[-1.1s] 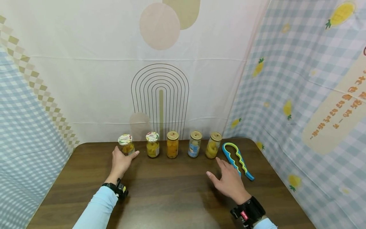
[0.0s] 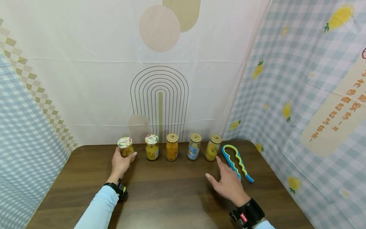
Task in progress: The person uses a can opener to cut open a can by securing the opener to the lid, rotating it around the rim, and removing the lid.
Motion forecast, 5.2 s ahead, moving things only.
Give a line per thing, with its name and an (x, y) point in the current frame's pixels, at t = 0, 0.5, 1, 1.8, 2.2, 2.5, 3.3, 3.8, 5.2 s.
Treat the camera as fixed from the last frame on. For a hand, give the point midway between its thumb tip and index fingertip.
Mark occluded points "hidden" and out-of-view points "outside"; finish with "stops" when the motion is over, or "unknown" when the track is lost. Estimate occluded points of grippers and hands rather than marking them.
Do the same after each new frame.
glass jar of yellow fruit: (127, 151) (128, 154) (133, 165) (138, 172) (139, 174) (139, 174) (141, 176) (140, 177) (150, 173)
white patterned jar lid: (125, 142) (125, 145) (130, 155) (136, 161) (137, 162) (137, 163) (138, 166) (138, 166) (150, 162)
blue and green jar opener: (237, 163) (237, 163) (237, 163) (237, 163) (237, 163) (235, 161) (234, 162) (235, 162) (224, 144)
left hand: (131, 149) (133, 151) (139, 161) (146, 166) (146, 168) (146, 168) (148, 171) (148, 172) (158, 170)
right hand: (213, 164) (214, 164) (215, 165) (219, 168) (229, 166) (233, 167) (237, 174) (238, 175) (230, 160)

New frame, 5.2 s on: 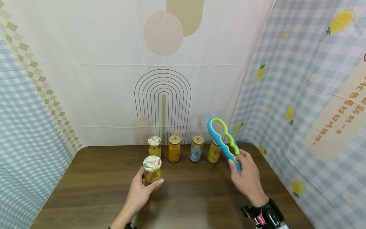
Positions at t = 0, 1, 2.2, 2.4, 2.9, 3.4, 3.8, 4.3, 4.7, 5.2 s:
glass jar of yellow fruit: (153, 174) (161, 166) (163, 170) (163, 170) (164, 173) (164, 175) (164, 176) (163, 180) (164, 183) (164, 185)
white patterned jar lid: (152, 163) (163, 153) (167, 158) (167, 158) (168, 160) (168, 162) (167, 163) (164, 167) (165, 168) (166, 169)
blue and green jar opener: (226, 145) (173, 153) (169, 159) (169, 159) (169, 162) (169, 164) (168, 164) (164, 168) (165, 169) (166, 170)
left hand: (161, 171) (168, 163) (169, 167) (169, 167) (169, 169) (170, 171) (171, 172) (169, 177) (169, 179) (170, 180)
right hand: (232, 162) (189, 171) (186, 176) (185, 176) (186, 179) (188, 179) (191, 178) stops

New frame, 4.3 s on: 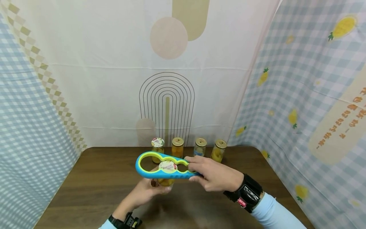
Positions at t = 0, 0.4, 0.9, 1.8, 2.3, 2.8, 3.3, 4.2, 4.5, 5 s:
glass jar of yellow fruit: (165, 181) (166, 184) (167, 186) (163, 177) (152, 176) (146, 178) (140, 172) (135, 163) (135, 158) (133, 150)
white patterned jar lid: (168, 167) (168, 169) (169, 170) (171, 158) (184, 151) (185, 154) (184, 155) stops
blue and green jar opener: (168, 168) (168, 169) (169, 171) (172, 159) (186, 153) (187, 156) (186, 156) (185, 157) stops
left hand: (172, 178) (172, 180) (173, 181) (169, 175) (160, 175) (153, 176) (146, 171) (140, 162) (139, 158) (137, 150)
right hand: (194, 178) (194, 179) (195, 180) (194, 173) (200, 169) (201, 172) (200, 172) stops

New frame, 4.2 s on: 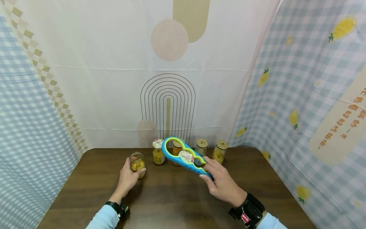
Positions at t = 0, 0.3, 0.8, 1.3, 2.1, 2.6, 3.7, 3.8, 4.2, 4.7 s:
glass jar of yellow fruit: (137, 164) (136, 160) (134, 151) stops
white patterned jar lid: (186, 156) (184, 157) (184, 157) (183, 158) (185, 156) (184, 158) (182, 159) (181, 159) (178, 158) (172, 159)
blue and green jar opener: (187, 158) (186, 159) (185, 159) (185, 160) (186, 158) (186, 160) (183, 160) (182, 160) (179, 160) (173, 160)
left hand: (142, 163) (140, 159) (138, 151) (138, 150) (133, 157) (143, 175) (157, 183) (158, 183) (168, 175) (168, 153)
right hand: (203, 175) (202, 176) (201, 176) (201, 176) (202, 174) (202, 175) (198, 176) (197, 175) (195, 175) (191, 176)

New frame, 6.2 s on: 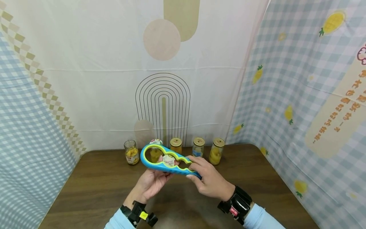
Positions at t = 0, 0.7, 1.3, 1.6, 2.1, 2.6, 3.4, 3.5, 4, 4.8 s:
white patterned jar lid: (169, 161) (161, 163) (134, 180) (131, 184) (129, 192) (125, 199) (126, 186) (127, 183) (128, 176) (127, 176)
blue and green jar opener: (170, 162) (180, 155) (192, 152) stops
left hand: (166, 155) (165, 163) (141, 177) (138, 181) (136, 191) (128, 201) (129, 186) (130, 184) (131, 177) (132, 176)
right hand: (190, 176) (196, 170) (206, 167) (206, 167) (206, 168) (206, 168) stops

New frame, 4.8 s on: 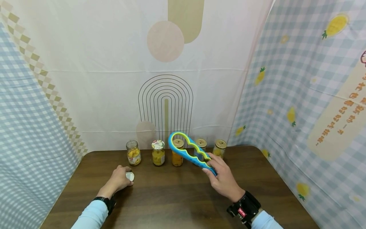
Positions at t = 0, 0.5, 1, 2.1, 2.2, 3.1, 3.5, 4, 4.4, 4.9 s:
blue and green jar opener: (192, 154) (193, 150) (194, 148) (195, 149) (195, 149) (197, 150) (198, 149) (199, 151) stops
left hand: (134, 176) (134, 171) (138, 179) (141, 188) (142, 187) (152, 163) (155, 156) (157, 151) (162, 151) (162, 152)

